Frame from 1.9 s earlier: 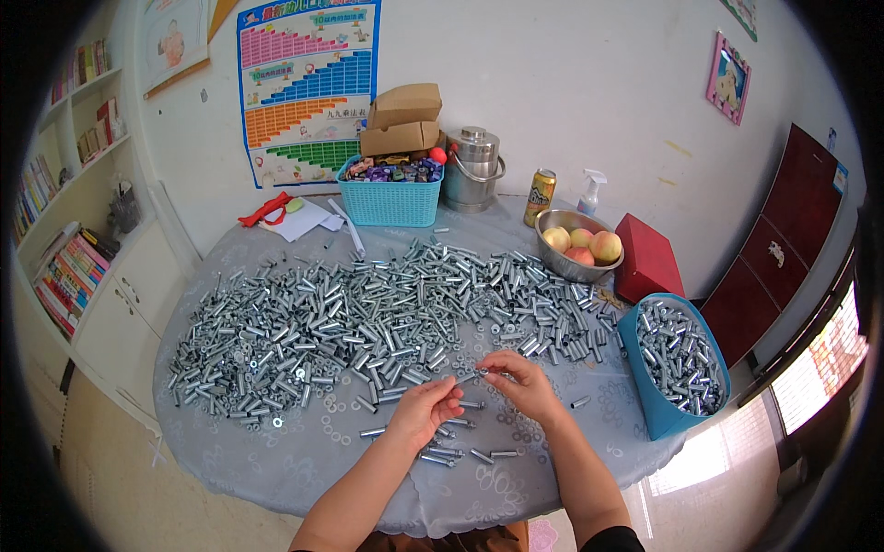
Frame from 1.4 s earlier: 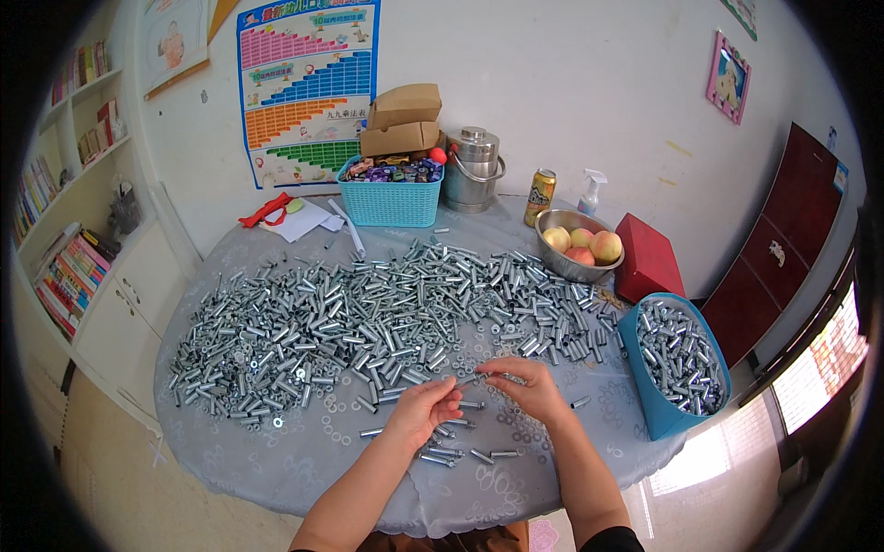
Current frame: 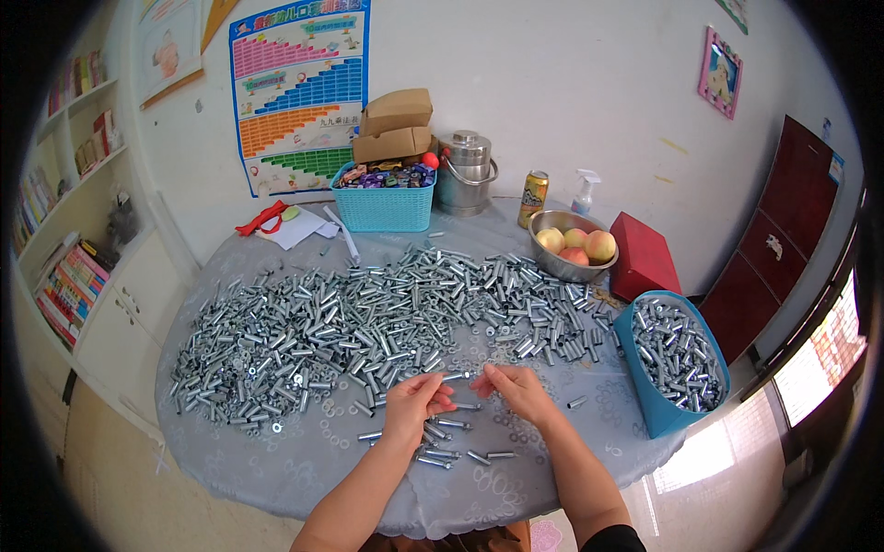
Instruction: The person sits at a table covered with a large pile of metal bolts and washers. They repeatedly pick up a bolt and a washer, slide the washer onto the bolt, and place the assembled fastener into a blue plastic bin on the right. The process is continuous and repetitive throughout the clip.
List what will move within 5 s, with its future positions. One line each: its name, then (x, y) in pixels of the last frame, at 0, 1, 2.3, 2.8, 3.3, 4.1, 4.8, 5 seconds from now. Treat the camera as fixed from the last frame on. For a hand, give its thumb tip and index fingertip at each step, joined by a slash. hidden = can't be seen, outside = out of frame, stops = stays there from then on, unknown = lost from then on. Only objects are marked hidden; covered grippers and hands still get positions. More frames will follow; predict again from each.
steel sleeve anchor bolt: (454, 377) (463, 407) stops
steel anchor bolt: hidden hidden (439, 372) (453, 379) (456, 384) (445, 377) (449, 381) (452, 383)
steel anchor sleeve: hidden (543, 348) (484, 370) (473, 378) (475, 380) hidden hidden hidden
left hand: (437, 377)/(444, 379) (455, 399)/(447, 395) (442, 369)/(443, 372) (445, 374)/(450, 373) (449, 377)/(458, 383) (438, 375)/(448, 376) (443, 377)/(452, 380) (445, 378)/(453, 381)
right hand: (486, 368)/(475, 381) (540, 354)/(548, 347) (489, 375)/(486, 364) (479, 385)/(476, 373) (480, 388)/(477, 372) (495, 385)/(495, 375) (487, 383)/(488, 371) (476, 385)/(476, 374)

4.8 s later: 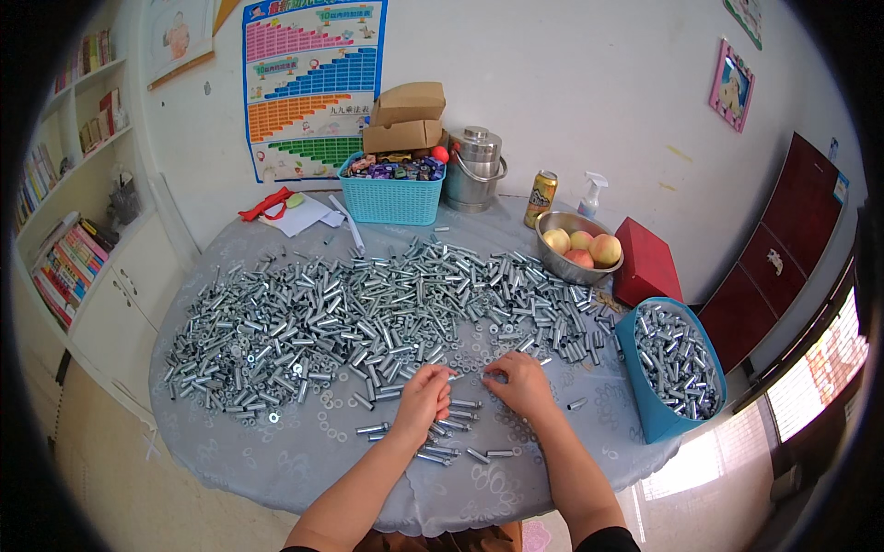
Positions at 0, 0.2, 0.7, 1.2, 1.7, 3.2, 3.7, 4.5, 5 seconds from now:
small steel washer: (483, 375) (474, 375) (466, 380) hidden hidden hidden hidden hidden hidden
right hand: (488, 381)/(490, 369) (478, 382)/(478, 371) (473, 390)/(470, 377) (486, 371)/(482, 366) (481, 379)/(483, 372) (486, 371)/(484, 358) (485, 372)/(484, 377) (496, 361)/(485, 383) (496, 361)/(479, 357)

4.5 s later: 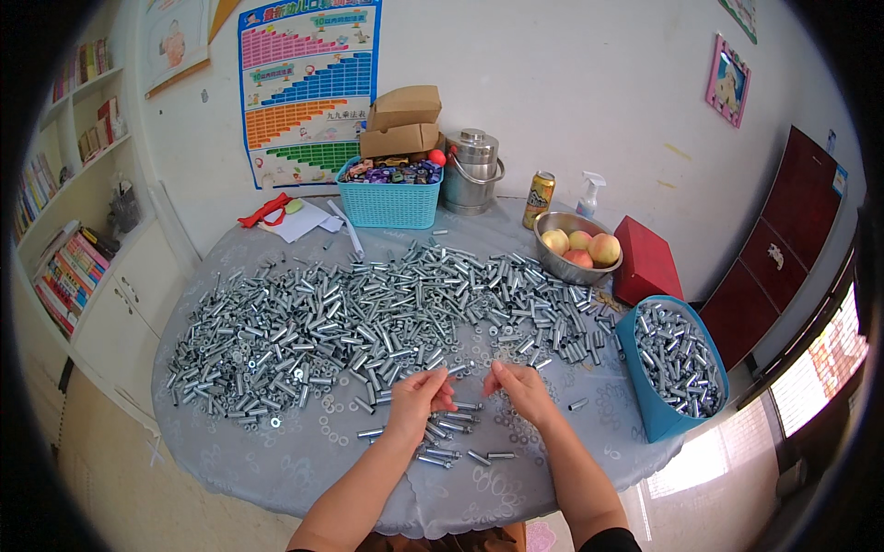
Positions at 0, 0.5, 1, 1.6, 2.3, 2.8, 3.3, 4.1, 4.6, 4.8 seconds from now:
steel anchor bolt: (459, 368) (462, 371) (456, 372) (461, 402) stops
steel anchor bolt: hidden hidden hidden hidden (413, 312) (412, 331) (456, 368) stops
steel anchor sleeve: hidden hidden hidden (535, 359) (527, 354) (509, 350) (492, 367) hidden hidden hidden
left hand: (444, 371)/(451, 380) (447, 373)/(454, 380) (441, 372)/(445, 371) (454, 390)/(452, 385) (417, 318)/(413, 308) (417, 336)/(416, 330) (447, 373)/(446, 367) stops
right hand: (497, 363)/(486, 385) (496, 363)/(479, 359) (521, 349)/(510, 355) (540, 365)/(542, 360) (523, 355)/(526, 350) (508, 360)/(512, 352) (493, 373)/(495, 363) (507, 365)/(508, 356) (498, 379)/(503, 373) (498, 381)/(505, 375)

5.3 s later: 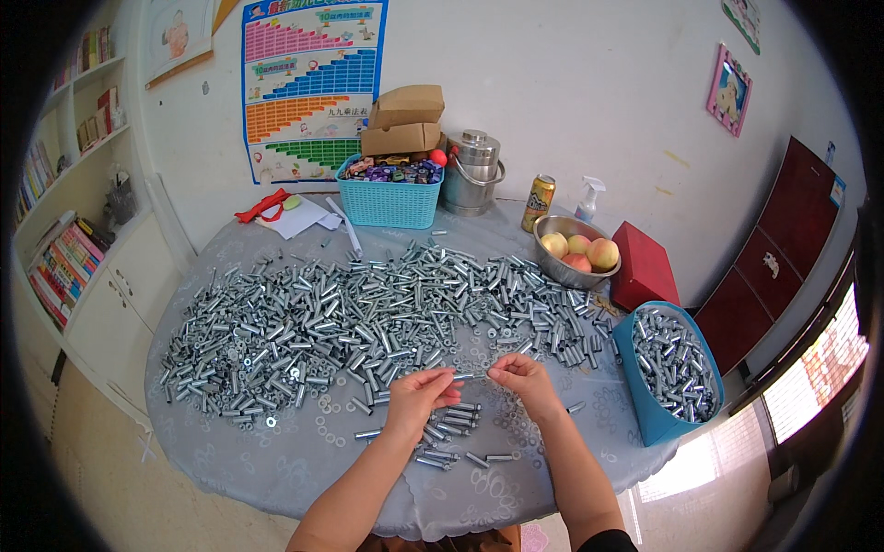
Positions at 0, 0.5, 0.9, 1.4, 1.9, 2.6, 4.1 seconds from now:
small steel hex nut: hidden hidden hidden hidden (504, 371) (482, 369) hidden
right hand: (492, 373)/(495, 369) (482, 379)/(481, 369) (487, 385)/(489, 376) (484, 378)/(483, 367) (507, 374)/(513, 366) (485, 379)/(486, 365) (491, 369)/(482, 370)

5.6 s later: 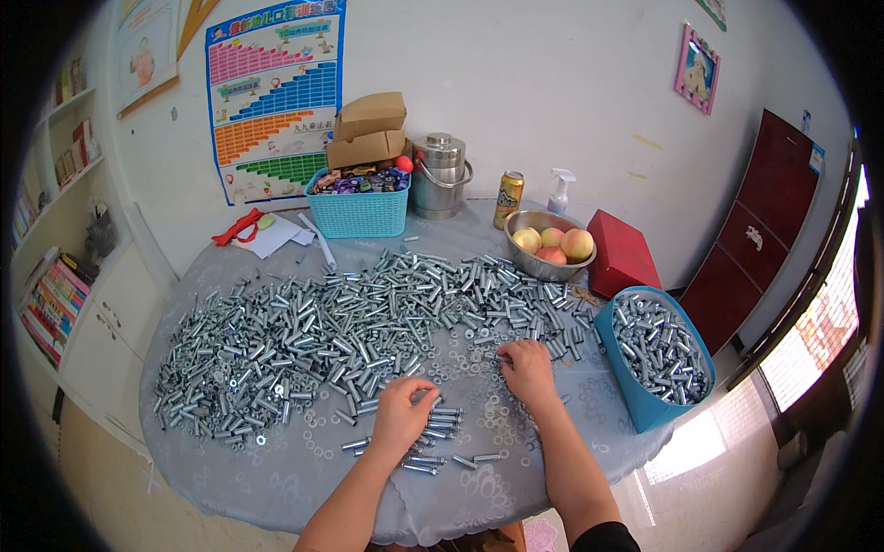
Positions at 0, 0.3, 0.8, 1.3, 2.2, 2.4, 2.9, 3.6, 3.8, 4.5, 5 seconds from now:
steel anchor bolt: hidden (436, 398) (440, 378) (447, 389) (438, 375) stops
steel anchor sleeve: (503, 357) (500, 359) (473, 369) (458, 389) hidden hidden hidden hidden hidden hidden hidden
small steel washer: hidden hidden hidden hidden (491, 397) (484, 372) (464, 374) hidden hidden hidden hidden
left hand: (437, 393)/(432, 388) (437, 392)/(434, 387) (430, 384)/(431, 374) (444, 393)/(446, 386) (425, 379)/(427, 374) (428, 381)/(431, 377) (431, 384)/(437, 384) (423, 379)/(429, 379) stops
right hand: (505, 363)/(503, 353) (501, 364)/(499, 356) (467, 381)/(464, 366) (458, 395)/(451, 378) (497, 401)/(499, 389) (489, 378)/(490, 372) (470, 376)/(467, 369) (472, 399)/(475, 390) (472, 394)/(475, 386) (465, 375)/(464, 362) (465, 376)/(461, 360)

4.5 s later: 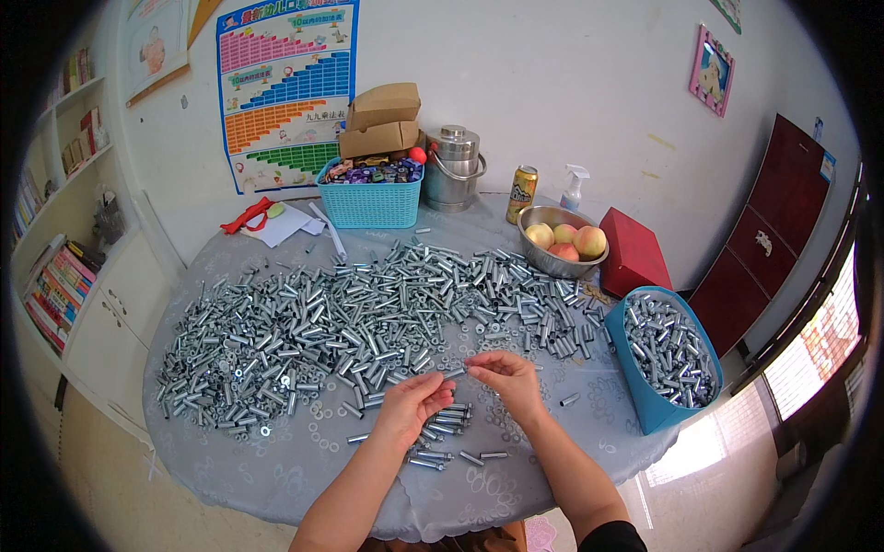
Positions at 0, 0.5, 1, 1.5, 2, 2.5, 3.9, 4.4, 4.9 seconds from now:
steel anchor bolt: (453, 373) (454, 372) (432, 365) (443, 367) (451, 372) (450, 372) (452, 378) (437, 405) (443, 393)
left hand: (435, 376)/(441, 377) (433, 376)/(442, 375) (415, 364)/(423, 365) (424, 371)/(432, 370) (432, 374)/(438, 376) (433, 375)/(439, 377) (439, 379)/(443, 375) (446, 413)/(440, 402) (447, 398)/(438, 394)
right hand: (475, 370)/(474, 357) (474, 372)/(471, 355) (463, 381)/(451, 369) (471, 381)/(471, 371) (476, 374)/(473, 361) (476, 376)/(474, 362) (469, 373)/(464, 374) (525, 344)/(525, 340) (534, 369)/(531, 359)

